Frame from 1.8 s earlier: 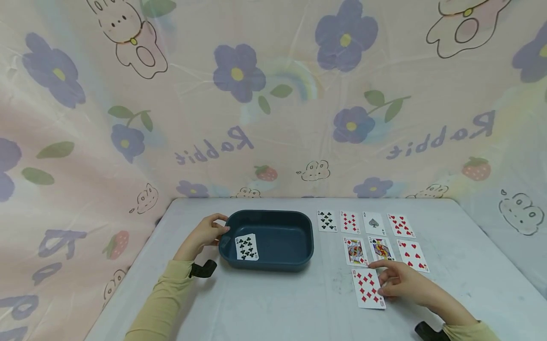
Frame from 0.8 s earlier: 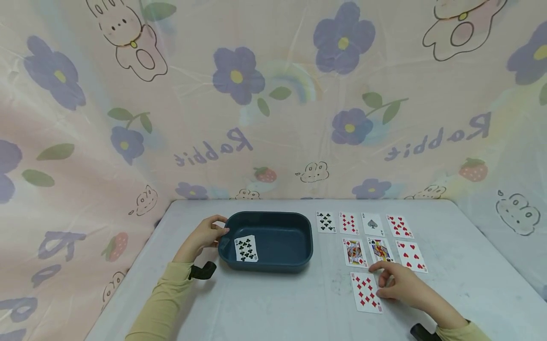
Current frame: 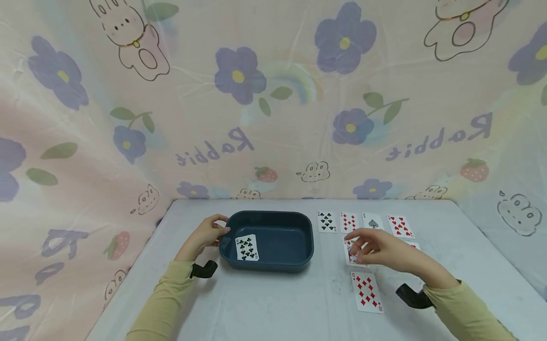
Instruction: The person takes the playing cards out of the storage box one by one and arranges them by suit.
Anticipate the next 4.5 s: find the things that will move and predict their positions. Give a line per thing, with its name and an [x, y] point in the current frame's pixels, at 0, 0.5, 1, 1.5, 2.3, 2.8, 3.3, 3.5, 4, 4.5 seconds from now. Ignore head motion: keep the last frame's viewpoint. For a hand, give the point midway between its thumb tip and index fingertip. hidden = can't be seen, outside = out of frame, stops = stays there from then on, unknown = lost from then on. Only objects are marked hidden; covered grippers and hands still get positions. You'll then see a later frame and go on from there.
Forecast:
ten of clubs playing card: [247, 248] [247, 248] [247, 248] [247, 248] [247, 248] [246, 251] [250, 248] [252, 246] [264, 233] [271, 221]
right hand: [353, 253] [299, 226] [272, 225] [259, 228] [250, 235] [250, 239] [254, 242] [257, 238] [269, 224] [284, 215]

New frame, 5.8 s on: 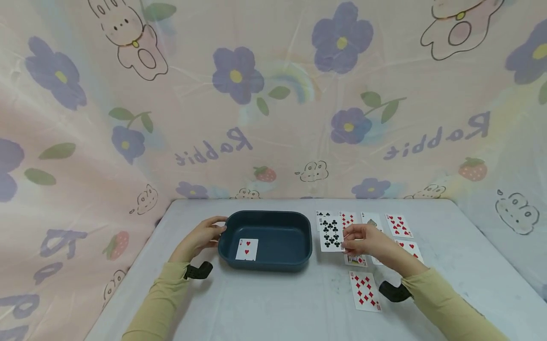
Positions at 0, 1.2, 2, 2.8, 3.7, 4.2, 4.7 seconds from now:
ten of clubs playing card: [332, 234] [330, 250] [329, 249] [330, 250] [328, 250] [327, 242] [327, 242]
right hand: [346, 243] [342, 255] [342, 255] [344, 256] [349, 254] [327, 225] [282, 219]

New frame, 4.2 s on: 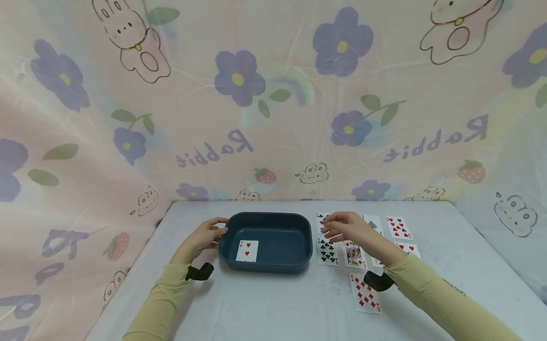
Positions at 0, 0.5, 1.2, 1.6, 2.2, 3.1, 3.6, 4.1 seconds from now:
right hand: [327, 226] [282, 220] [259, 230] [252, 236] [249, 239] [249, 251] [253, 249] [260, 246]

